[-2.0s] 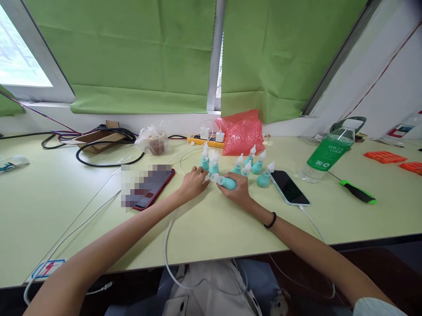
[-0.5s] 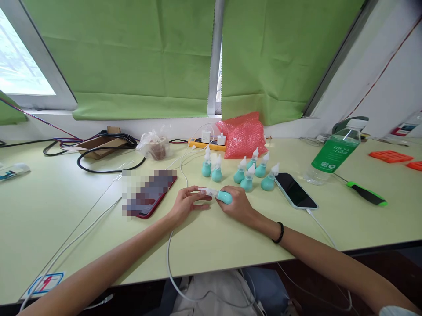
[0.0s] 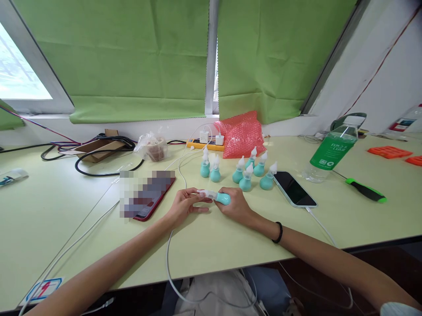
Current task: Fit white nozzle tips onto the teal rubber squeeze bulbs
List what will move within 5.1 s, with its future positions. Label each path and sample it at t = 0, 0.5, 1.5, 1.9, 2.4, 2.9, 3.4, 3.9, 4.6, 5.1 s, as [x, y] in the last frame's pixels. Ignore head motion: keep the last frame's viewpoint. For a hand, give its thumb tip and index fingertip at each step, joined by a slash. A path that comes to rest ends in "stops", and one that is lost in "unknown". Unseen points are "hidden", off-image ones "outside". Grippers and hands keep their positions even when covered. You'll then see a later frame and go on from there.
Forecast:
teal rubber squeeze bulb: [224, 199] [223, 199] [191, 177] stops
teal rubber squeeze bulb: [245, 183] [245, 183] [245, 183] [245, 183] [244, 185] [204, 208] [201, 207] [199, 206] [198, 203] [199, 208]
white nozzle tip: [201, 192] [201, 192] [191, 162] stops
white nozzle tip: [250, 168] [250, 168] [250, 168] [250, 168] [250, 167] [221, 189] [219, 195] [220, 192] [221, 189] [213, 200]
clear plastic nozzle collar: hidden hidden hidden hidden hidden [214, 196] [212, 200] [210, 198] [208, 195] [205, 196]
left hand: [205, 195]/[207, 195] [205, 194]/[207, 195] [190, 184]/[189, 170] [195, 192]/[198, 175] [207, 204]/[214, 202] [217, 210]/[214, 200] [212, 202]/[213, 206] [211, 203]/[215, 197] [210, 200]/[208, 194] [210, 200]/[207, 202]
right hand: [216, 200]/[218, 202] [214, 201]/[217, 202] [191, 178]/[191, 172] [194, 180]/[194, 167] [239, 171]/[251, 160] [217, 187]/[225, 189] [217, 187]/[226, 196] [214, 192]/[212, 194] [215, 191]/[213, 192] [211, 203]/[209, 198]

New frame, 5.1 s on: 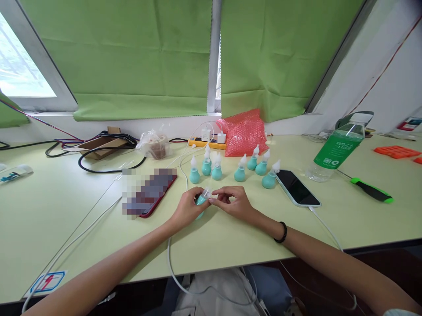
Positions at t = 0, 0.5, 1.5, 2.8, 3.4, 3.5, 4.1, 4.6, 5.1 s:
teal rubber squeeze bulb: [200, 205] [203, 214] [203, 216] [221, 198] [220, 209] [219, 211] [229, 186] stops
teal rubber squeeze bulb: [239, 175] [239, 175] [239, 175] [239, 175] [239, 175] [239, 175] [239, 175] [239, 175] [251, 174]
white nozzle tip: [244, 159] [244, 159] [244, 159] [244, 159] [244, 159] [244, 159] [244, 159] [244, 159] [265, 154]
clear plastic nozzle collar: [206, 194] [207, 195] [208, 196] [207, 192] [207, 209] [206, 211] [208, 197] stops
left hand: [211, 198]/[209, 199] [205, 193]/[209, 198] [211, 194]/[211, 202] [206, 190]/[204, 190] [214, 198]/[196, 211] [213, 200]/[194, 213] [208, 201]/[208, 195] [208, 201]/[211, 191] [208, 196]/[210, 192]
right hand: [212, 201]/[211, 196] [214, 197]/[210, 196] [217, 200]/[215, 203] [210, 205]/[216, 189] [210, 218]/[216, 217] [210, 221]/[219, 223] [227, 178]/[227, 179] [237, 169]/[239, 160] [248, 170]/[246, 156]

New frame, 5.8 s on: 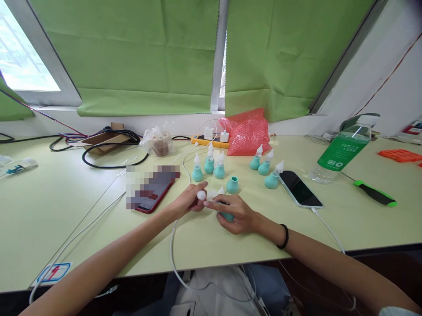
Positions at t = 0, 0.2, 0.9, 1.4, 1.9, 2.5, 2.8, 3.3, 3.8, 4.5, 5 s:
teal rubber squeeze bulb: [226, 214] [232, 198] [223, 205] stops
clear plastic nozzle collar: [212, 203] [224, 190] [214, 191] stops
left hand: [208, 182]/[201, 202] [206, 183]/[201, 192] [214, 194]/[210, 196] [210, 192]/[212, 197] [213, 193]/[214, 194] [212, 195]/[215, 195] [211, 196]/[214, 196] [211, 197]/[212, 200] [211, 194]/[212, 193] stops
right hand: [221, 214]/[206, 203] [224, 201]/[222, 184] [219, 195]/[218, 185] [221, 195]/[223, 189] [220, 195]/[224, 189] [220, 193]/[225, 188] [219, 195]/[225, 189] [218, 198]/[225, 192] [220, 194]/[227, 188] stops

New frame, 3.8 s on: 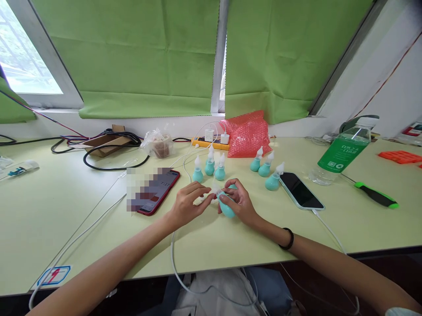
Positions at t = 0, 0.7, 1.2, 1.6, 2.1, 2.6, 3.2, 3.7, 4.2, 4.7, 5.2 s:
clear plastic nozzle collar: [218, 192] [218, 194] [218, 194] [219, 194] [217, 195] [218, 198] [221, 196] [222, 190] [211, 203] [210, 207] [203, 193]
left hand: [212, 196]/[213, 195] [214, 196]/[216, 198] [212, 197]/[215, 197] [212, 198]/[217, 200] [212, 199]/[213, 202] [209, 196]/[206, 200] [206, 195]/[205, 199] [204, 192]/[205, 193] [208, 191]/[209, 197] [216, 203]/[202, 214] [203, 181]/[195, 201]
right hand: [221, 196]/[228, 190] [221, 197]/[228, 190] [220, 196]/[228, 191] [220, 197]/[228, 193] [217, 201]/[226, 194] [222, 198]/[227, 188] [225, 197]/[226, 189] [225, 194]/[230, 189] [216, 213]/[218, 201] [212, 219]/[214, 213] [220, 217]/[220, 214]

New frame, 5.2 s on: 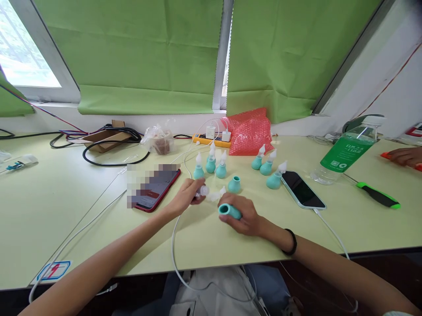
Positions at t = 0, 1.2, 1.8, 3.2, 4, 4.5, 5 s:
teal rubber squeeze bulb: [199, 173] [199, 173] [218, 176] [231, 193] [225, 209] [235, 193] [230, 196]
teal rubber squeeze bulb: [230, 212] [244, 177] stops
white nozzle tip: [198, 157] [198, 157] [215, 158] [234, 168] [203, 185] hidden hidden
clear plastic nozzle collar: hidden hidden hidden [233, 178] [213, 205] [229, 181] [220, 188]
left hand: [205, 178]/[196, 198] [200, 179]/[205, 167] [206, 184]/[210, 175] [223, 207]/[230, 210] [210, 177]/[201, 195] [210, 189]/[213, 183] [221, 195]/[217, 194]
right hand: [222, 215]/[222, 212] [240, 171]/[242, 163] [233, 179]/[235, 171] [234, 185]/[222, 182] [215, 212]/[218, 209] [227, 189]/[224, 187] [220, 197]/[223, 192]

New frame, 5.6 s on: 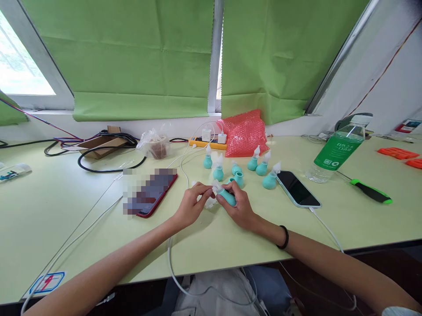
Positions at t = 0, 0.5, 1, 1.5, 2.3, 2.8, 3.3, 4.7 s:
teal rubber squeeze bulb: [228, 197] [226, 197] [224, 199] [226, 199] [231, 200] [222, 206] [220, 208] [254, 174]
clear plastic nozzle collar: [217, 189] [216, 187] [215, 188] [216, 189] [220, 183] [209, 204] [209, 205] [205, 200]
left hand: [214, 192]/[219, 198] [214, 191]/[215, 189] [214, 194]/[214, 192] [213, 193]/[214, 195] [201, 188]/[203, 189] [211, 192]/[205, 201] [216, 195]/[203, 210] [207, 191]/[212, 186]
right hand: [219, 197]/[222, 192] [217, 196]/[221, 192] [216, 197]/[220, 193] [217, 199]/[221, 194] [224, 188]/[227, 187] [211, 213]/[212, 204] [209, 214]/[207, 211] [256, 165]/[253, 165]

